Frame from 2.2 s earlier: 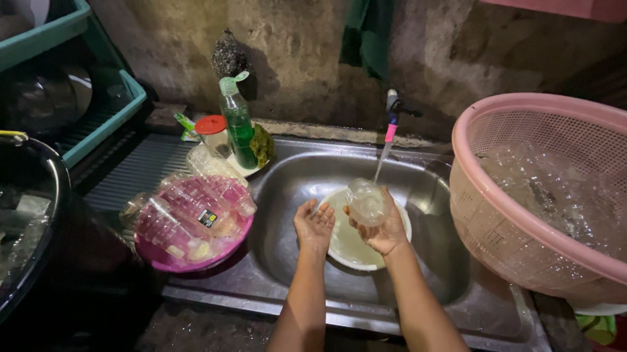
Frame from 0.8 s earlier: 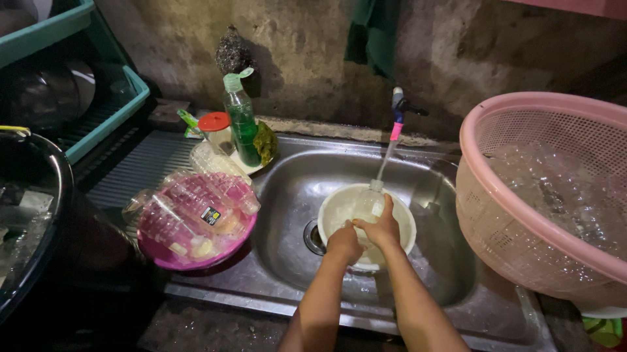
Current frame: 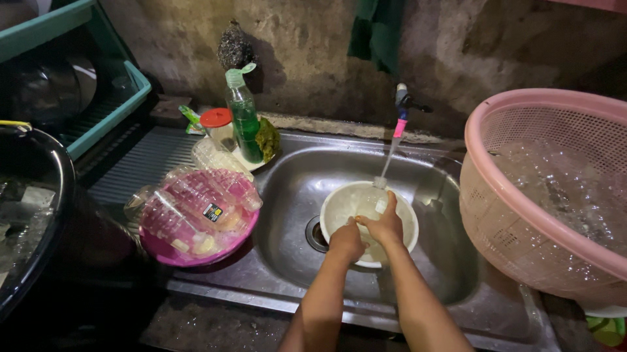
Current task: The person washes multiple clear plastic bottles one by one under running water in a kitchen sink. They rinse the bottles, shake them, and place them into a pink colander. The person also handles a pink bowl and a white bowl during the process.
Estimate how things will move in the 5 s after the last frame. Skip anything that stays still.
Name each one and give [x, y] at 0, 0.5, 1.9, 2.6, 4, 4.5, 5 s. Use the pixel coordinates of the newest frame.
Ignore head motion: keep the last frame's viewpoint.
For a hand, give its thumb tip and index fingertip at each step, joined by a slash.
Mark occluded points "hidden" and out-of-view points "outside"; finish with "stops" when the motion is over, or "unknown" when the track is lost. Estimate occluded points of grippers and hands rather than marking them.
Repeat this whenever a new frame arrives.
clear plastic bottle: [371, 208] [372, 208] [385, 201] [379, 202] [369, 206] outside [589, 189]
left hand: [367, 246]/[348, 218] [366, 246]/[348, 217] [335, 204]/[332, 198] [321, 206]/[323, 204] [351, 200]/[353, 187] [605, 174]/[580, 147] [597, 220]/[569, 214]
right hand: [358, 221]/[392, 191] [358, 222]/[393, 192] [369, 205]/[403, 193] [377, 195]/[377, 187] [376, 192]/[374, 186] outside [594, 210]/[587, 180]

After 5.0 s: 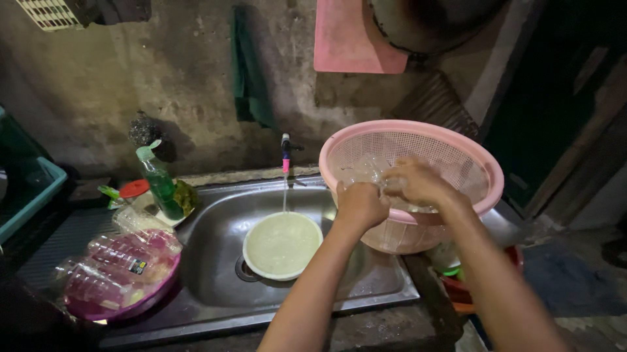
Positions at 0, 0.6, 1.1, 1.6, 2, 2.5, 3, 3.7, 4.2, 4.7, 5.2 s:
clear plastic bottle: [143, 228] [143, 228] [143, 228] [137, 235] [238, 252] [236, 271] [236, 278] [220, 254] [285, 235] stops
left hand: [385, 199]/[376, 200] [370, 199]/[366, 188] [198, 237]/[194, 232] [137, 263]/[133, 261] [163, 247]/[158, 248] [236, 254]/[237, 259] [237, 260]/[242, 261] [232, 250]/[219, 252] [281, 247]/[276, 246] [289, 262]/[273, 244] [290, 263]/[271, 246]
right hand: [389, 193]/[384, 176] [377, 182]/[379, 173] [230, 241]/[233, 232] [171, 252]/[185, 241] [265, 217]/[258, 219] [291, 236]/[290, 243] [257, 242]/[245, 247] [253, 252]/[252, 247] [284, 240]/[287, 241] [287, 244]/[288, 239] [287, 245]/[299, 237]

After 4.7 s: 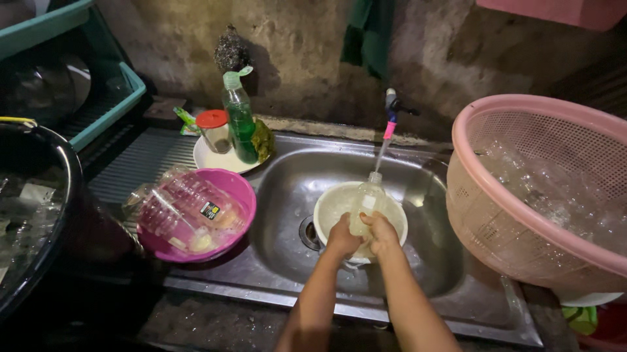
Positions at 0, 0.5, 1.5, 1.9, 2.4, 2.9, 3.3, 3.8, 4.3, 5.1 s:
left hand: [365, 238]/[348, 212] [365, 238]/[345, 214] [365, 238]/[346, 213] [365, 238]/[345, 213] [364, 238]/[345, 213] [356, 222]/[347, 199] [305, 203]/[312, 204] [308, 202]/[313, 203] [321, 196]/[327, 197] [345, 203]/[343, 203]
right hand: [362, 216]/[363, 210] [361, 216]/[372, 210] [362, 215]/[372, 209] [362, 215]/[373, 209] [362, 214]/[373, 208] [367, 200]/[381, 195] [380, 194]/[375, 189] [377, 193]/[364, 190] [391, 186]/[359, 191] [366, 196]/[372, 192]

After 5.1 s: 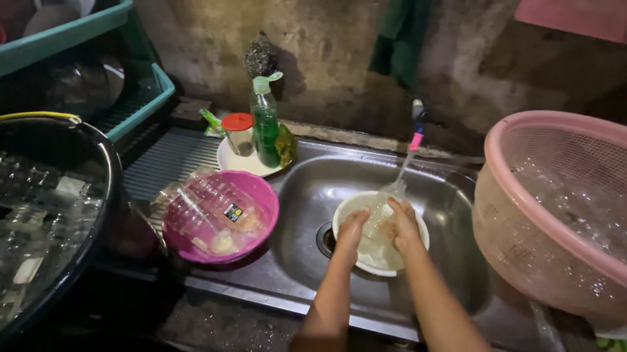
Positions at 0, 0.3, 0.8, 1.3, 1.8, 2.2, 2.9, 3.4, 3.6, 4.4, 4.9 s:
left hand: [368, 208]/[365, 208] [372, 225]/[365, 223] [384, 250]/[363, 223] stops

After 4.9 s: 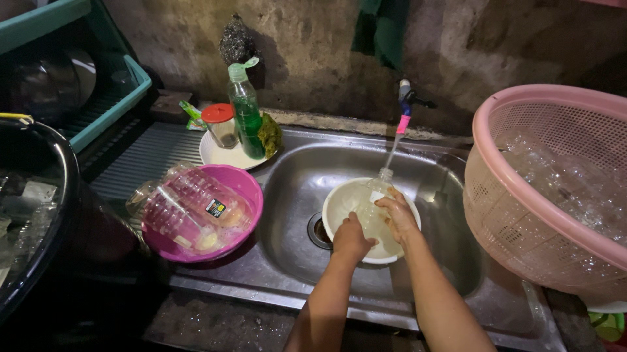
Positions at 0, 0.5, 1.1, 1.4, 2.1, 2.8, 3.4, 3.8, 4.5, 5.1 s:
clear plastic bottle: [373, 203] [374, 203] [373, 200] [377, 200] [370, 201] [373, 194] [362, 205] [395, 182] [571, 173] [574, 175]
left hand: [376, 244]/[353, 216] [377, 244]/[353, 216] [325, 194]/[325, 200] [314, 197]/[319, 201] [334, 191]/[340, 193] [346, 190]/[360, 185] [333, 192]/[351, 185] [362, 184]/[379, 171] [579, 238]/[568, 207] [611, 232]/[574, 202]
right hand: [379, 203]/[387, 187] [375, 199]/[388, 187] [388, 187]/[388, 181] [396, 186]/[391, 183] [394, 183]/[382, 178] [399, 179]/[371, 188] [383, 186]/[372, 181] [416, 155]/[417, 144] [590, 220]/[583, 162] [599, 196]/[612, 157]

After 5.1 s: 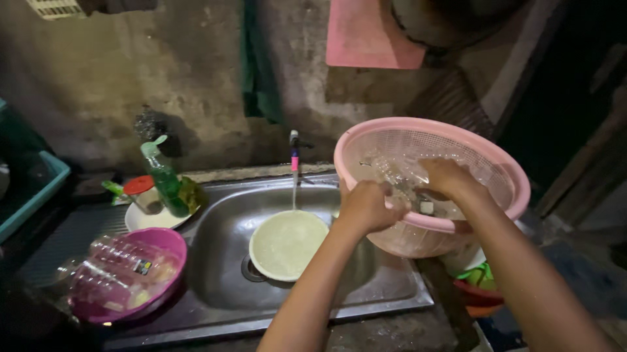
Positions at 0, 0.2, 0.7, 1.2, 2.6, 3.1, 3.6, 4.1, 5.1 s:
clear plastic bottle: [98, 284] [98, 284] [98, 284] [75, 293] [212, 210] [251, 240] [238, 250] [243, 248] [296, 232]
left hand: [405, 212]/[389, 198] [410, 199]/[404, 186] [333, 199]/[321, 175] [126, 274]/[101, 253] [171, 258]/[146, 218] [261, 240]/[234, 240] [249, 254]/[219, 239] [256, 256]/[223, 240] [300, 257]/[277, 235]
right hand: [419, 190]/[421, 162] [421, 183]/[419, 159] [348, 197]/[347, 163] [175, 264]/[174, 243] [238, 197]/[233, 191] [302, 221]/[303, 222] [283, 228]/[269, 233] [280, 228]/[270, 233] [288, 240]/[295, 230]

